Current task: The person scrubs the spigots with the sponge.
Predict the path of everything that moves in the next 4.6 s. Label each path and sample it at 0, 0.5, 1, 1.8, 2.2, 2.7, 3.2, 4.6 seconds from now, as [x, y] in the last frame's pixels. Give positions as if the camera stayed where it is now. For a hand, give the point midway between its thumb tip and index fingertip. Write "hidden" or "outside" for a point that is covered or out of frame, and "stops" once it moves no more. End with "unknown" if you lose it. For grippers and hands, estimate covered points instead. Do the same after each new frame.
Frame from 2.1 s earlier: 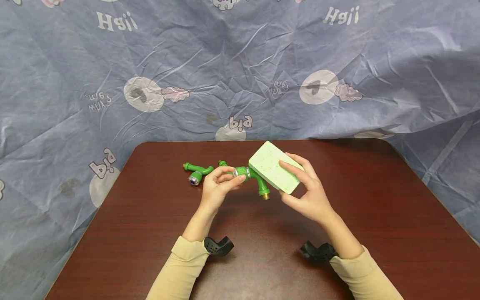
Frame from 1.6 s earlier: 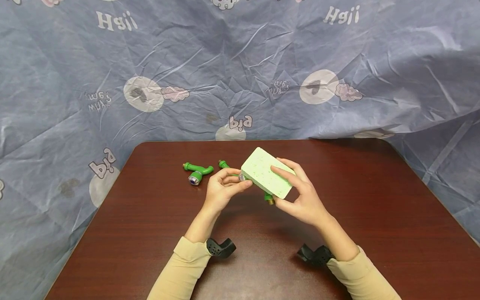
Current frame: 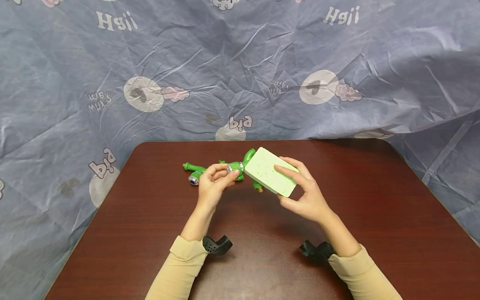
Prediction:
light green sponge: [271, 172] [274, 168] [284, 166] [282, 168] [280, 168] [273, 173] [266, 179] [271, 176]
green spigot with brass end: [241, 167] [251, 176] [249, 172] [250, 175] [248, 175] [245, 181] [240, 178] [253, 197]
left hand: [240, 171] [249, 176] [245, 174] [246, 178] [245, 174] [243, 173] [242, 171] [257, 184]
right hand: [284, 182] [285, 179] [293, 173] [290, 175] [289, 175] [286, 182] [279, 190] [285, 185]

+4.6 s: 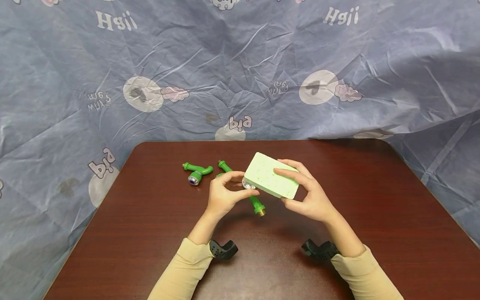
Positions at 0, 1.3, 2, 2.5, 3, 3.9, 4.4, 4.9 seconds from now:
light green sponge: [271, 176] [285, 163] [291, 160] [290, 161] [290, 161] [290, 163] [290, 162] [287, 164]
green spigot with chrome cap: [227, 169] [227, 169] [227, 169] [227, 169] [227, 169] [227, 169] [233, 175] [248, 172]
left hand: [257, 184] [254, 182] [253, 187] [248, 190] [243, 185] [226, 178] [225, 179] [236, 176]
right hand: [285, 185] [297, 173] [302, 170] [301, 170] [301, 170] stops

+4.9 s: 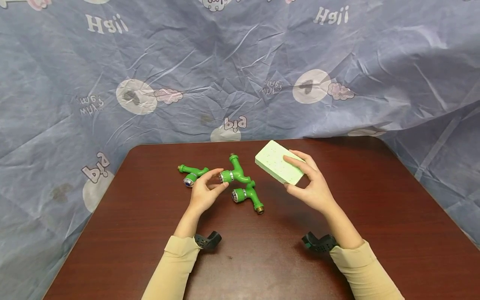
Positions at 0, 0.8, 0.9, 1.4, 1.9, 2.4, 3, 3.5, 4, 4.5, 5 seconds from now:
light green sponge: [280, 163] [266, 171] [264, 172] [264, 173] [271, 166] [270, 166] [279, 159] [270, 169] [265, 174] stops
green spigot with chrome cap: [236, 173] [240, 176] [240, 178] [239, 180] [248, 178] [248, 179] [255, 183] [238, 169] [233, 168] [237, 177] [236, 180]
left hand: [231, 177] [243, 177] [244, 177] [245, 177] [246, 178] [247, 179] [252, 183] [240, 172] [239, 171] [246, 176] [245, 177]
right hand: [291, 172] [277, 181] [276, 182] [276, 182] [282, 175] [278, 176] [286, 169] [281, 178] [277, 183] stops

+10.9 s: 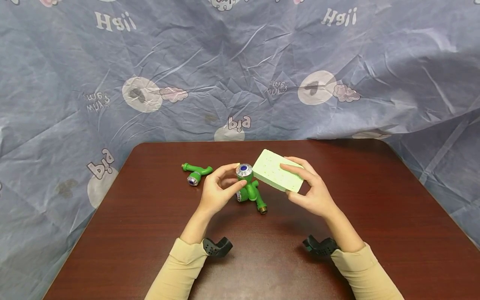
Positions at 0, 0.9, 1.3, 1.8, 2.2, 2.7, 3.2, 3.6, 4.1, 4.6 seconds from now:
light green sponge: [277, 172] [268, 177] [268, 176] [269, 171] [278, 165] [277, 164] [264, 173] [278, 163] [270, 169] [264, 172]
green spigot with chrome cap: [247, 178] [237, 172] [237, 173] [242, 173] [242, 172] [241, 172] [240, 176] [248, 177] [248, 177] [244, 178]
right hand: [291, 180] [282, 186] [281, 184] [280, 180] [286, 174] [286, 175] [272, 184] [285, 174] [279, 180] [271, 183]

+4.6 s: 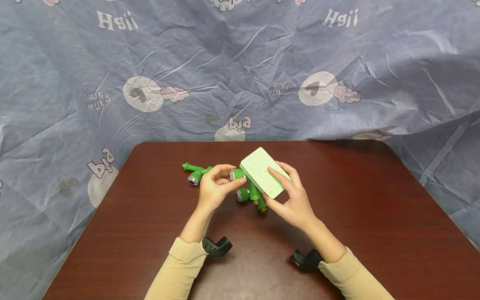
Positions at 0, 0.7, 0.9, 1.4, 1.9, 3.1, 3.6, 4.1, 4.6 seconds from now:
light green sponge: [265, 172] [274, 167] [266, 173] [280, 164] [264, 174] [280, 166] stops
green spigot with chrome cap: [245, 178] [250, 173] [241, 173] [247, 168] [238, 172] [249, 168] [241, 163] [248, 165] [250, 169]
left hand: [245, 175] [244, 175] [244, 176] [243, 176] [243, 176] [242, 172] [236, 169] [243, 170] [246, 175]
right hand: [272, 183] [282, 177] [275, 183] [285, 174] [273, 185] [290, 178] [294, 178] [289, 177] [289, 176]

